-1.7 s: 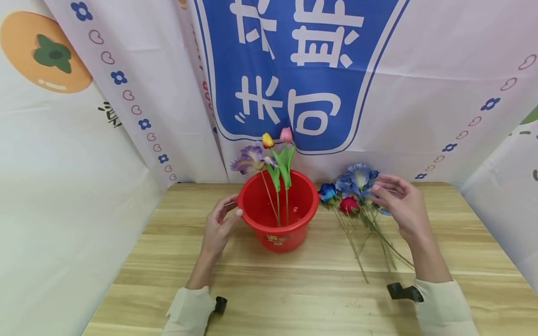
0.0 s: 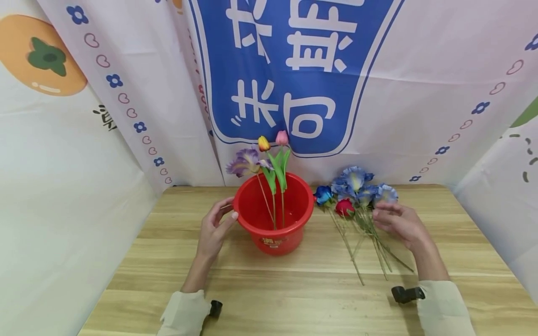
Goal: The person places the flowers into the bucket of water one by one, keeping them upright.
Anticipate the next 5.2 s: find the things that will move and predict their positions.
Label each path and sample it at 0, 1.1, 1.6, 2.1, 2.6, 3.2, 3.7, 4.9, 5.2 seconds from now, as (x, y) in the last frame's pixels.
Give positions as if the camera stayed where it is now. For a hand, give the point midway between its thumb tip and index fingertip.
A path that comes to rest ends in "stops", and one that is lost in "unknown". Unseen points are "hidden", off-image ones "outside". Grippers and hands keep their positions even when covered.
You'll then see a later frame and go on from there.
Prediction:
red rose: (345, 208) (348, 208) (349, 205) (353, 196) (362, 179) (370, 164) (362, 153) (325, 123) (317, 119)
right hand: (366, 210) (370, 233) (373, 230) (376, 224) (376, 217) (369, 210) (357, 201) (319, 169) (310, 164)

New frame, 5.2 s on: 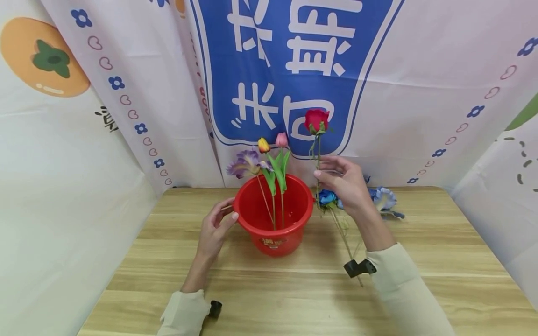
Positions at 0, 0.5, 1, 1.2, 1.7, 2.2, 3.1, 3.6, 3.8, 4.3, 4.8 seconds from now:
red rose: (316, 121) (306, 117) (296, 127) (295, 131) (290, 151) (294, 165) stops
right hand: (309, 165) (297, 162) (288, 168) (288, 171) (286, 176) (303, 178) (347, 191) (359, 199) (361, 203) (362, 210) (360, 220)

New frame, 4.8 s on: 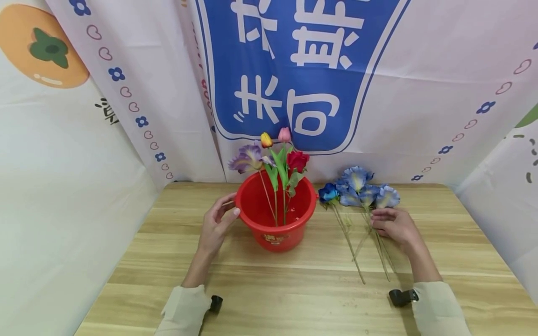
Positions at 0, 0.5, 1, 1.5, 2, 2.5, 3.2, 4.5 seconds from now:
light blue iris: (356, 178) (357, 178) (360, 174) (361, 164) (365, 151) (363, 147) (347, 125) (295, 91)
right hand: (363, 218) (363, 221) (364, 216) (366, 210) (364, 204) (359, 202) (337, 184) (289, 154)

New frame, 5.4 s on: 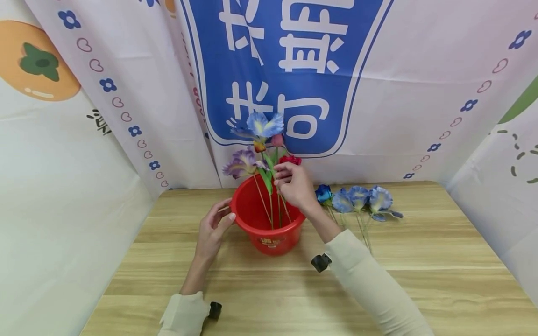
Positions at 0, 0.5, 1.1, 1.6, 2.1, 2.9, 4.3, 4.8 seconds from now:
light blue iris: (262, 127) (253, 137) (256, 142) stops
right hand: (268, 176) (265, 183) (269, 181) (294, 182) (317, 187) (349, 200) (357, 220) (354, 227)

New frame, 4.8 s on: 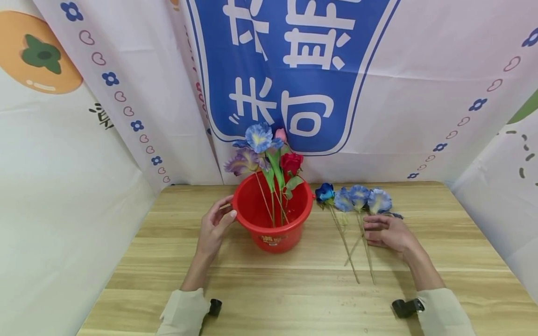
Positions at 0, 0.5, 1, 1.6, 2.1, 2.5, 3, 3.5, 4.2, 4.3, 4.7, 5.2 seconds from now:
light blue iris: (354, 198) (353, 198) (356, 183) (355, 175) (348, 165) (340, 146) (332, 131) (310, 120) (292, 126) (288, 128) (276, 138) (276, 138)
right hand: (357, 227) (354, 229) (355, 217) (346, 212) (339, 202) (327, 186) (315, 172) (297, 159) (278, 166) (276, 168) (269, 175) (269, 176)

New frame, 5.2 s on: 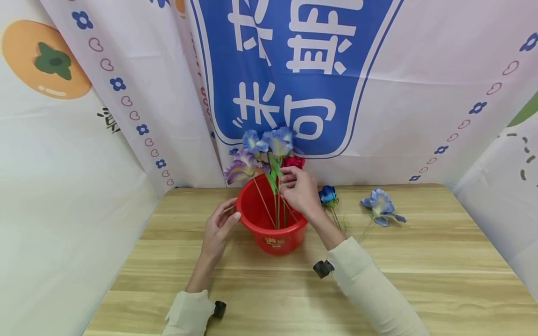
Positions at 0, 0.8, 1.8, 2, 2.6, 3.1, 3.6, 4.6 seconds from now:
light blue iris: (279, 141) (288, 148) stops
right hand: (273, 178) (284, 180) (322, 191) (326, 195) (331, 205) (333, 209) (333, 214) (334, 225)

